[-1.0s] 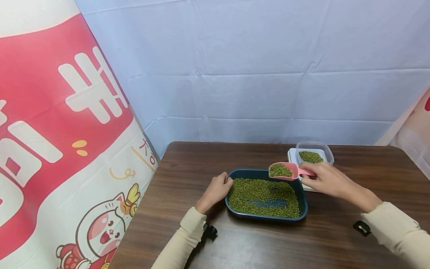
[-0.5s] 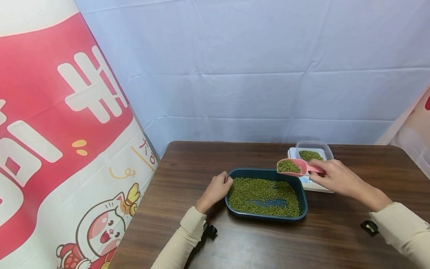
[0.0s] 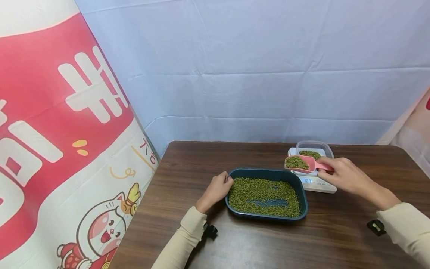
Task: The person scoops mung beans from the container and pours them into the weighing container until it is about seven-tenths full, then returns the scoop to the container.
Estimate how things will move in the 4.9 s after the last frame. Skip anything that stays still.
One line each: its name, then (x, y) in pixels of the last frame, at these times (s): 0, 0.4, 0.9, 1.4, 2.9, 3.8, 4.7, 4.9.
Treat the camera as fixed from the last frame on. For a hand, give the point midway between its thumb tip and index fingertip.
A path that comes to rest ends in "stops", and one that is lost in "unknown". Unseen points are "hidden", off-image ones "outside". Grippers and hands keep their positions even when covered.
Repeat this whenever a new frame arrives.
pink plastic scoop: (303, 164) (310, 161) (317, 158) (321, 156) (331, 155) (333, 155) stops
right hand: (321, 169) (330, 167) (340, 165) (343, 164) (349, 162) (350, 160) stops

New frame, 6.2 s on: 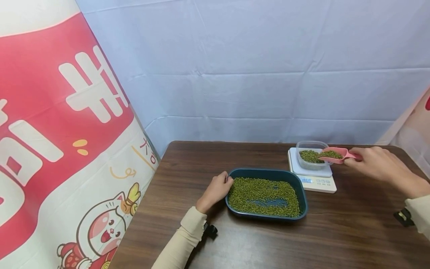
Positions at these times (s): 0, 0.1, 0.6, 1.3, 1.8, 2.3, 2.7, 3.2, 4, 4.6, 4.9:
pink plastic scoop: (337, 155) (337, 155) (336, 155) (336, 154) (336, 155) (335, 155) (335, 155) (324, 158) (307, 168) (298, 175) (295, 179)
right hand: (354, 161) (354, 160) (355, 160) (352, 154) (353, 156) (352, 160) (351, 159) (341, 163) (325, 171) (314, 175) (309, 180)

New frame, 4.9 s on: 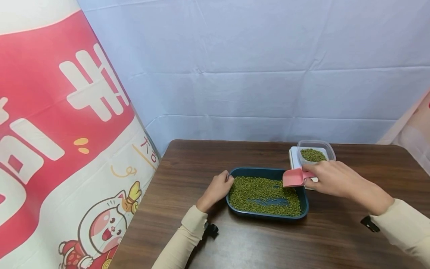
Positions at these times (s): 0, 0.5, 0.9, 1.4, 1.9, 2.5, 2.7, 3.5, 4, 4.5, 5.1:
pink plastic scoop: (296, 178) (293, 180) (294, 185) (294, 191) (294, 197) (287, 200) (285, 200) (273, 199) (266, 199) (261, 197) (255, 196)
right hand: (310, 179) (307, 182) (307, 184) (307, 189) (305, 194) (301, 199) (299, 200) (288, 201) (280, 200) (275, 198) (269, 196)

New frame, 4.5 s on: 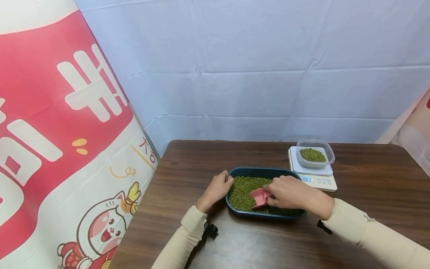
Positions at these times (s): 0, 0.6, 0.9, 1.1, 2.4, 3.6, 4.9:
pink plastic scoop: (260, 197) (255, 196) (252, 195) (252, 195) (242, 197) (242, 196) (251, 186)
right hand: (274, 198) (268, 196) (265, 195) (263, 195) (256, 197) (261, 198) (271, 188)

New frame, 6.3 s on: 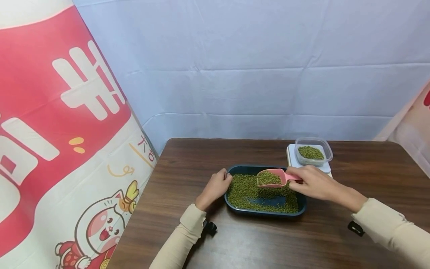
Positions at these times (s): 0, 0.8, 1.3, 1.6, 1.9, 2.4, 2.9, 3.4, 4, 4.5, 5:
pink plastic scoop: (275, 178) (285, 171) (294, 162) (297, 160) (303, 158) (311, 155) (318, 151) (325, 147) (331, 146) stops
right hand: (296, 182) (305, 176) (312, 167) (316, 165) (323, 163) (330, 160) (338, 156) (345, 153) (351, 153) (348, 153) (346, 153)

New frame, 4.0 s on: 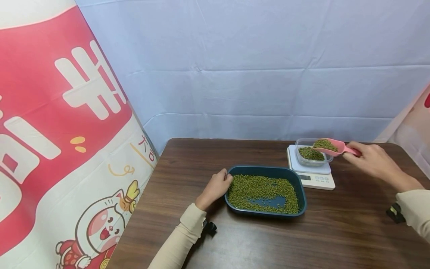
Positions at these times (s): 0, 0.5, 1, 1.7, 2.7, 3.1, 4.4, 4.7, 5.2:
pink plastic scoop: (332, 147) (332, 150) (332, 150) (334, 151) (336, 149) (336, 150) (331, 151) (324, 152) (314, 158)
right hand: (352, 154) (348, 154) (347, 154) (350, 153) (350, 147) (350, 148) (346, 151) (340, 153) (327, 159)

